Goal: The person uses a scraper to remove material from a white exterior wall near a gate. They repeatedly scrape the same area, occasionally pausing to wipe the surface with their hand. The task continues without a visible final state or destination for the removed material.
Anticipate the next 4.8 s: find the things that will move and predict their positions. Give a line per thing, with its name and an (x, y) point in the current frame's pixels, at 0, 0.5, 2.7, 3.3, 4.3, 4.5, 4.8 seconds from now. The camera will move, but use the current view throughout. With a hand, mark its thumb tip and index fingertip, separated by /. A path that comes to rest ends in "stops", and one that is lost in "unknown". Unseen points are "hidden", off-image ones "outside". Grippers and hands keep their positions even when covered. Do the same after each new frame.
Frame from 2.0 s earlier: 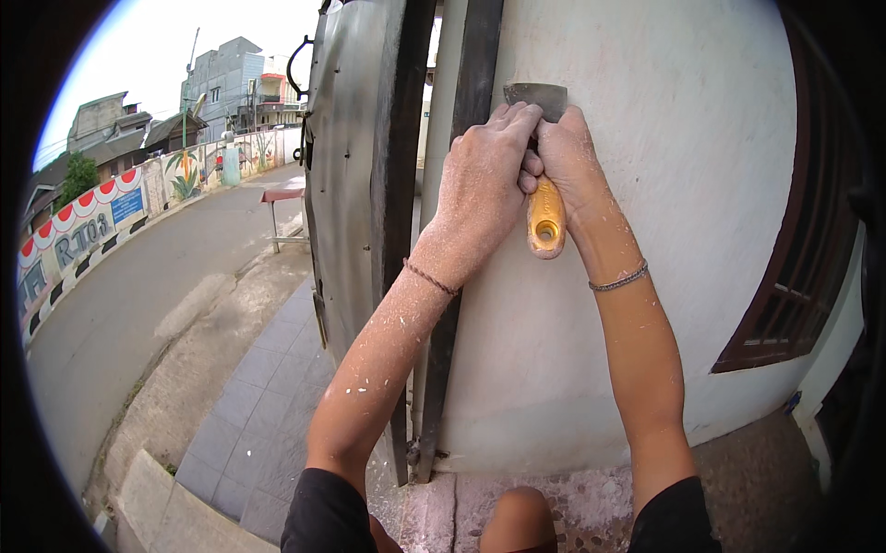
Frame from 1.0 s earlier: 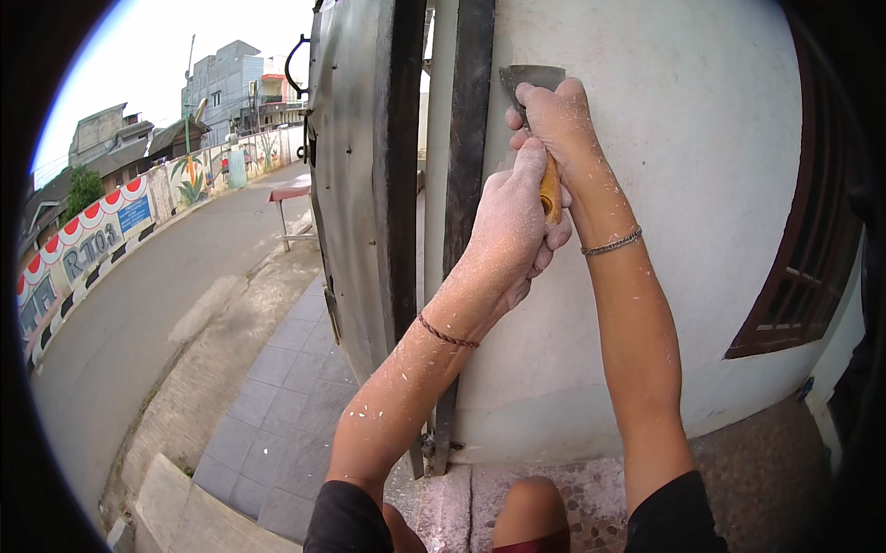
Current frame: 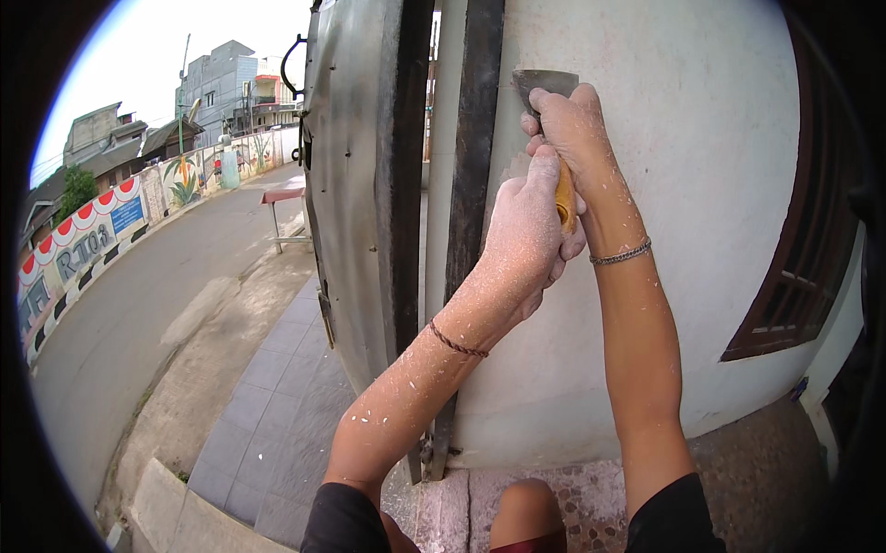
metal scraper with yellow handle: (555, 147) (562, 134) (559, 122) (555, 156) (552, 142) (555, 126) (551, 121)
left hand: (542, 137)/(577, 199) (544, 122)/(585, 180) (543, 120)/(583, 176) (543, 159)/(575, 220) (539, 135)/(578, 189) (539, 128)/(576, 181) (536, 124)/(576, 172)
right hand: (537, 96)/(552, 98) (538, 81)/(536, 100) (537, 76)/(540, 92) (538, 116)/(549, 117) (536, 94)/(536, 104) (533, 86)/(533, 94) (527, 70)/(532, 83)

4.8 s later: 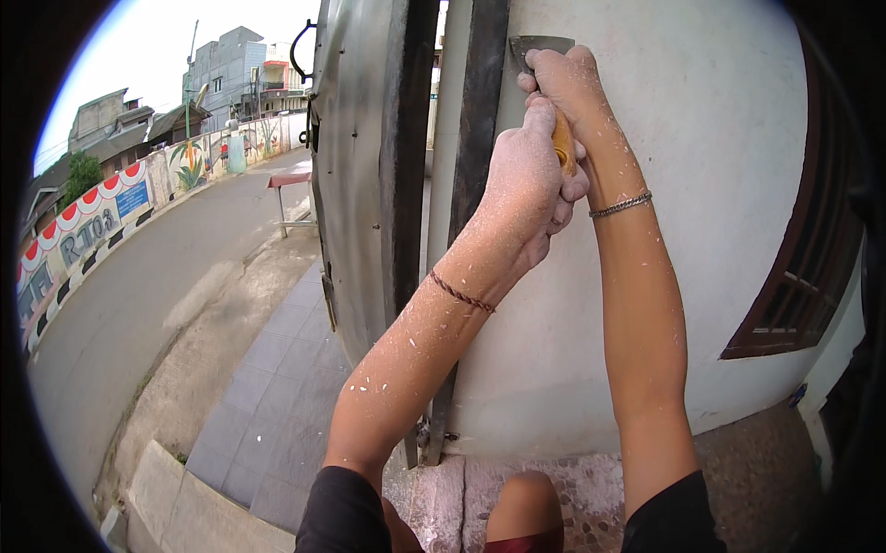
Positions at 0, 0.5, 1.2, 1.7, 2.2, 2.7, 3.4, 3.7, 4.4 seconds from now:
metal scraper with yellow handle: (555, 105) (555, 95) (561, 78) (549, 143) (544, 139) (550, 116) (555, 90) (552, 146) (543, 152)
left hand: (539, 106)/(578, 154) (536, 88)/(576, 139) (544, 77)/(587, 127) (530, 143)/(568, 200) (531, 128)/(564, 183) (532, 111)/(569, 165) (536, 84)/(574, 133) (535, 137)/(566, 198) (528, 149)/(561, 203)
right hand: (533, 56)/(538, 69) (539, 60)/(536, 70) (537, 42)/(538, 60) (529, 97)/(546, 99) (524, 83)/(538, 92) (529, 64)/(537, 79) (530, 47)/(539, 56) (532, 94)/(550, 97) (522, 98)/(545, 98)

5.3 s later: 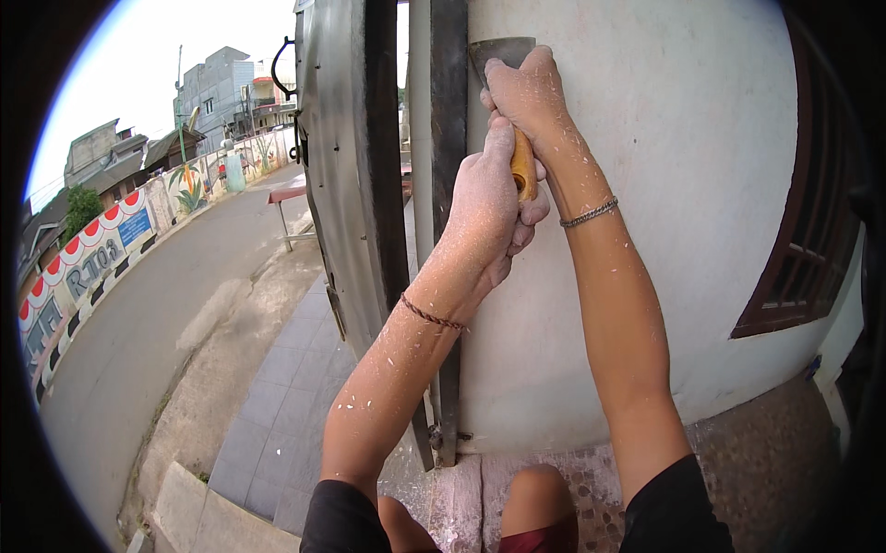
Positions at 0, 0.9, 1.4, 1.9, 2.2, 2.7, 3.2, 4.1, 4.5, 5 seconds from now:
metal scraper with yellow handle: (515, 118) (514, 140) (512, 100) (645, 284) (597, 482) (624, 387) (513, 331) (490, 334) (493, 330) (494, 325)
left hand: (496, 118)/(537, 172) (499, 134)/(537, 191) (505, 102)/(544, 154) (538, 94)/(529, 69) (590, 259)/(595, 206) (586, 368)/(598, 377) (506, 345)/(523, 367) (476, 349)/(500, 370) (478, 346)/(502, 365) (481, 334)/(506, 357)
right hand: (489, 71)/(516, 65) (490, 84)/(518, 82) (487, 54)/(518, 47) (638, 229)/(643, 226) (585, 464)/(599, 446) (630, 357)/(640, 345) (502, 283)/(519, 285) (478, 288)/(502, 274) (483, 286)/(506, 270) (481, 271)/(505, 257)

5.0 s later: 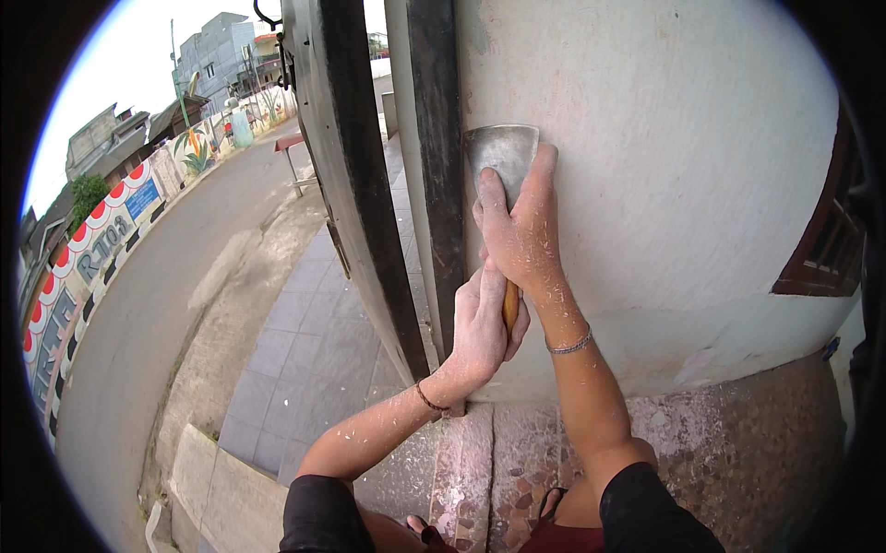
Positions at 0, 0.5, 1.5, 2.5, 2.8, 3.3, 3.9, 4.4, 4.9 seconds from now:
metal scraper with yellow handle: (507, 238) (507, 216) (514, 194) (525, 177) (523, 187) (520, 177) (516, 181) (517, 160) (523, 153)
left hand: (488, 248)/(523, 283) (483, 230)/(522, 277) (491, 203)/(531, 257) (503, 176)/(544, 228) (502, 183)/(541, 233) (497, 176)/(542, 229) (485, 170)/(534, 224) (492, 161)/(538, 215) (496, 152)/(543, 208)
right hand: (487, 167)/(519, 152) (489, 145)/(525, 133) (490, 123)/(528, 106) (496, 102)/(528, 96) (494, 107)/(523, 100) (494, 102)/(522, 100) (491, 99)/(519, 101) (489, 92)/(515, 94) (494, 84)/(524, 86)

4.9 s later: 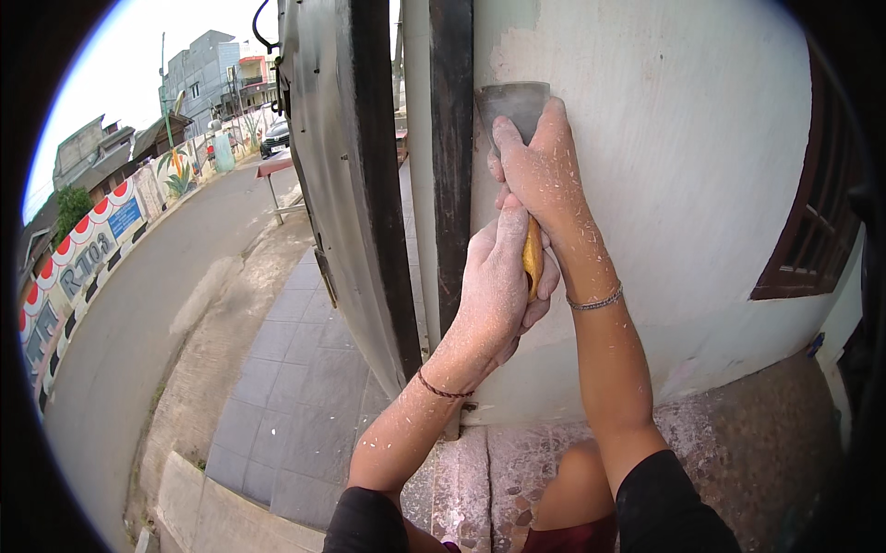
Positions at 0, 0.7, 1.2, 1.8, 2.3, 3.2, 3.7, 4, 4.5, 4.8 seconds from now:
metal scraper with yellow handle: (526, 191) (591, 289) (572, 367) (601, 253) (558, 187) (552, 193) (544, 191) (543, 191) (536, 171) (555, 188)
left hand: (508, 192)/(547, 240) (550, 311)/(525, 309) (551, 304)/(536, 312) (583, 261)/(605, 214) (544, 172)/(550, 116) (544, 172)/(546, 112) (534, 169)/(539, 107) (536, 176)/(536, 109) (533, 148)/(541, 89) (538, 164)/(546, 105)
right hand: (498, 125)/(523, 127) (582, 256)/(603, 243) (558, 342)/(571, 319) (593, 298)/(610, 251) (572, 210)/(573, 179) (566, 197)/(548, 190) (553, 195)/(542, 188) (548, 201)/(542, 191) (543, 173)/(532, 165) (571, 173)/(545, 184)

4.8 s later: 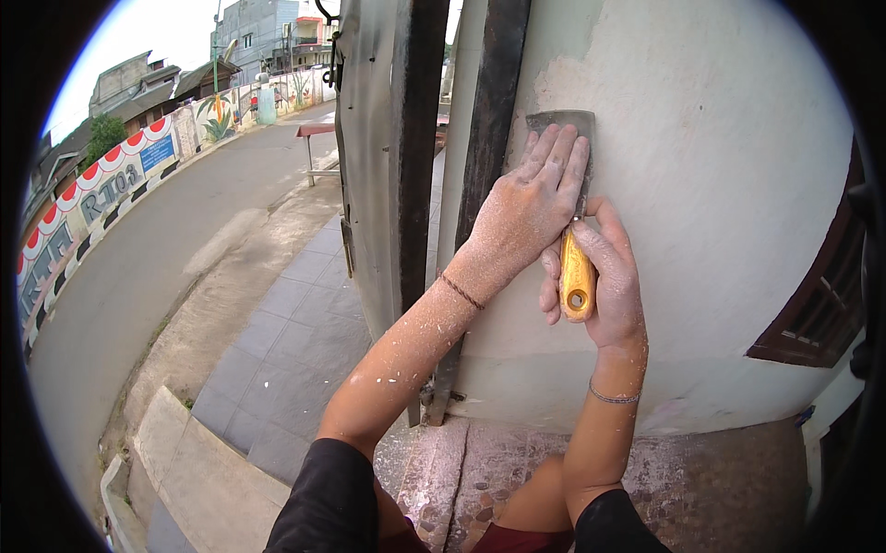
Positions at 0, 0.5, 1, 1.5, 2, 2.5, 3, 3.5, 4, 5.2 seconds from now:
metal scraper with yellow handle: (573, 214) (560, 222) (559, 223) (562, 226) (564, 226) (561, 222) (564, 227) (563, 206) (604, 177) (588, 170)
left hand: (564, 188)/(581, 135) (556, 194)/(578, 143) (559, 190)/(578, 139) (561, 201)/(582, 148) (565, 203)/(586, 149) (562, 194)/(579, 138) (563, 201)/(577, 149) (562, 187)/(579, 130) (585, 147)/(592, 122) (583, 76)/(595, 122)
right hand: (588, 206)/(564, 210) (568, 200)/(548, 203) (567, 196)/(550, 200) (572, 204)/(554, 214) (574, 201)/(560, 215) (563, 199)/(550, 215) (567, 206)/(555, 217) (565, 191)/(554, 198) (606, 135)/(607, 139) (582, 112)/(596, 128)

